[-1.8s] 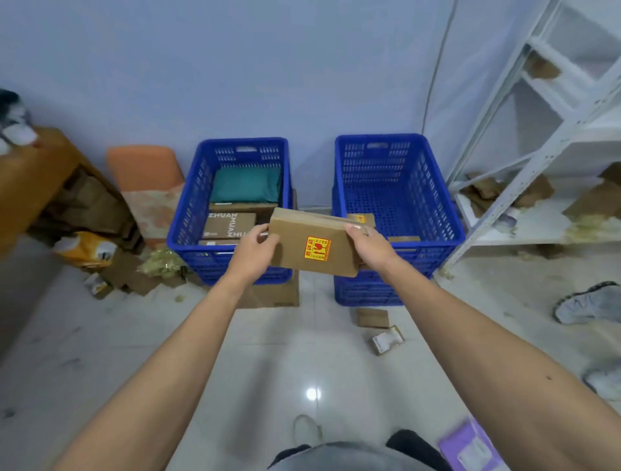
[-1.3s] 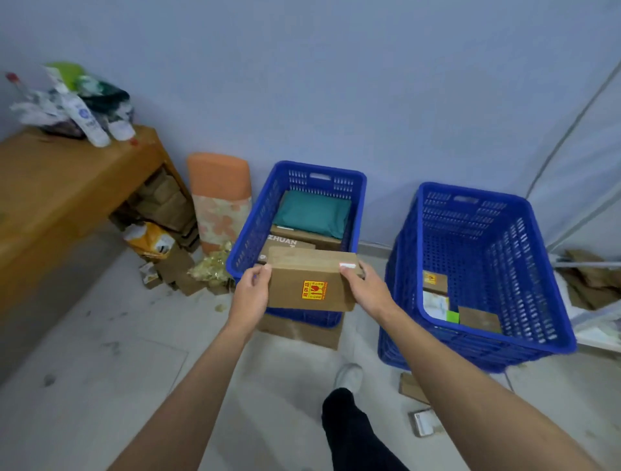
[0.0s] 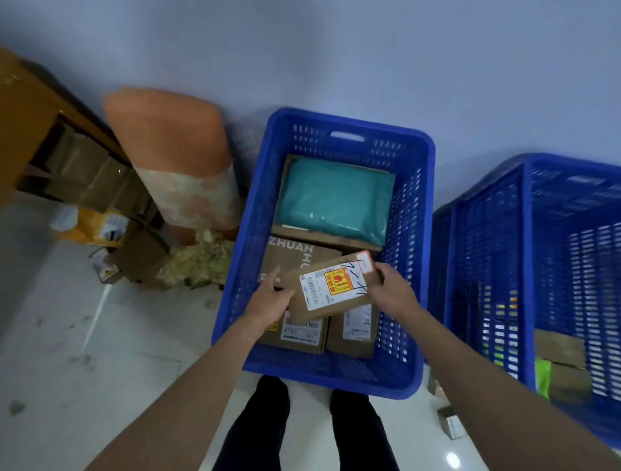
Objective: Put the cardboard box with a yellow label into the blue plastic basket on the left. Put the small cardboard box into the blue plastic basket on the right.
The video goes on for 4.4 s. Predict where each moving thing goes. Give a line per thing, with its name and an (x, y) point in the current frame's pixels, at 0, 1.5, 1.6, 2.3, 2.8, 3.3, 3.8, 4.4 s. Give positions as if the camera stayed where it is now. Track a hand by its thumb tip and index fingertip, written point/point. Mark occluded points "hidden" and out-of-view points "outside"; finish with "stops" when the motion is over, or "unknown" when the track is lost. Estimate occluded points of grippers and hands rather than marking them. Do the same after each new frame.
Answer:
cardboard box with yellow label: (333, 286) (374, 326) stops
left hand: (294, 289)/(279, 266) (354, 319)/(357, 332) (358, 325)/(362, 333) outside outside outside (481, 449)/(479, 439) (456, 415)/(456, 408)
right hand: (360, 284)/(368, 268) (414, 337)/(408, 326) (429, 352)/(422, 345) outside outside outside outside (456, 415)/(486, 434)

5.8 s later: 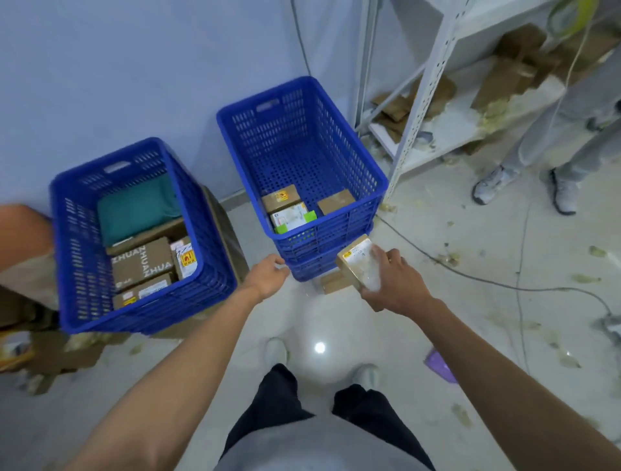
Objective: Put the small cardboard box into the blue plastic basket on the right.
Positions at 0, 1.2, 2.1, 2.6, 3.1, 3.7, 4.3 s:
small cardboard box with white label: (360, 264) (321, 148) (337, 207) (342, 209) stops
left hand: (287, 269)/(285, 264) (263, 182)/(266, 181) (310, 201)/(311, 199) (320, 208)/(320, 212) (310, 199)/(308, 206) (288, 234)/(294, 240) (287, 302)/(299, 302)
right hand: (359, 290)/(374, 251) (331, 170)/(324, 131) (351, 209)/(330, 195) (359, 202)/(346, 195) (359, 181)/(353, 184) (370, 228)/(374, 224) (371, 277)/(374, 271)

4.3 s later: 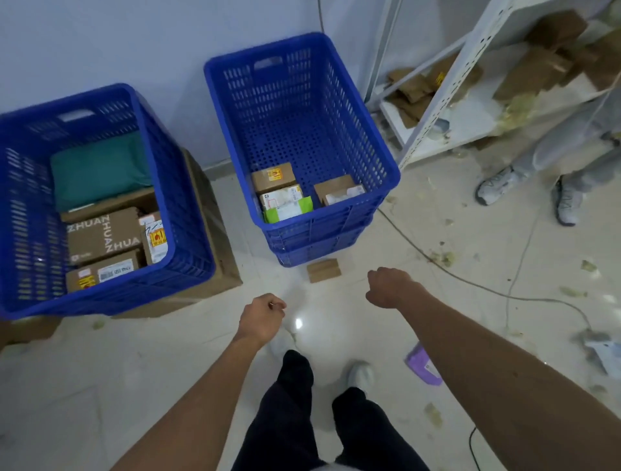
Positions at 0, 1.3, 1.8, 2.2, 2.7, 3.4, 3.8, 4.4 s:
small plain cardboard box: (323, 270) (317, 273) (326, 274) (338, 281) (341, 285) (313, 228) (333, 152) (333, 151)
left hand: (272, 309)/(286, 310) (301, 279)/(298, 281) (310, 276)/(302, 280) (304, 274)/(294, 286) (256, 281)/(250, 298) (219, 239)/(216, 250) (251, 152)/(253, 163) (285, 130)/(287, 137)
right hand: (371, 289)/(374, 280) (321, 280)/(311, 260) (325, 285)/(325, 260) (340, 299)/(344, 262) (350, 316)/(347, 252) (318, 258)/(322, 197) (340, 174)/(329, 123) (344, 157)/(330, 134)

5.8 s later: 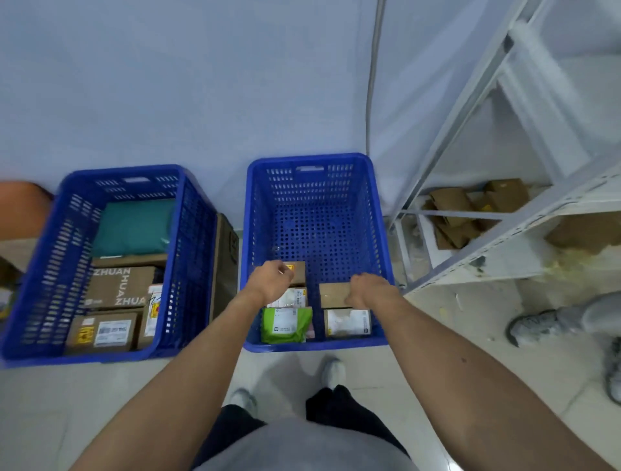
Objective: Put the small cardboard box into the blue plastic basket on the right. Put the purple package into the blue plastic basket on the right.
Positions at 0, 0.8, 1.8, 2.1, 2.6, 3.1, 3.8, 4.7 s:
left hand: (289, 270)/(290, 275) (268, 402)/(261, 412) outside outside outside outside outside outside
right hand: (354, 295)/(357, 291) outside outside outside outside outside outside outside

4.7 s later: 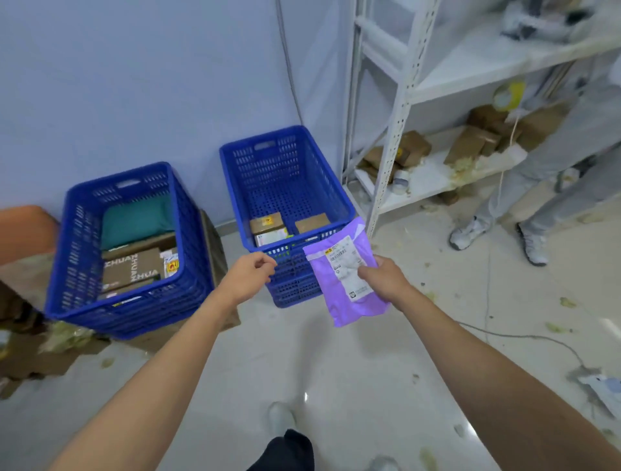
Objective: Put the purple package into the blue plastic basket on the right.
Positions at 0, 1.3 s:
purple package: (345, 272) (293, 178)
left hand: (270, 264)/(276, 268) (250, 169)/(253, 173)
right hand: (362, 273)/(354, 267) (299, 147)/(297, 152)

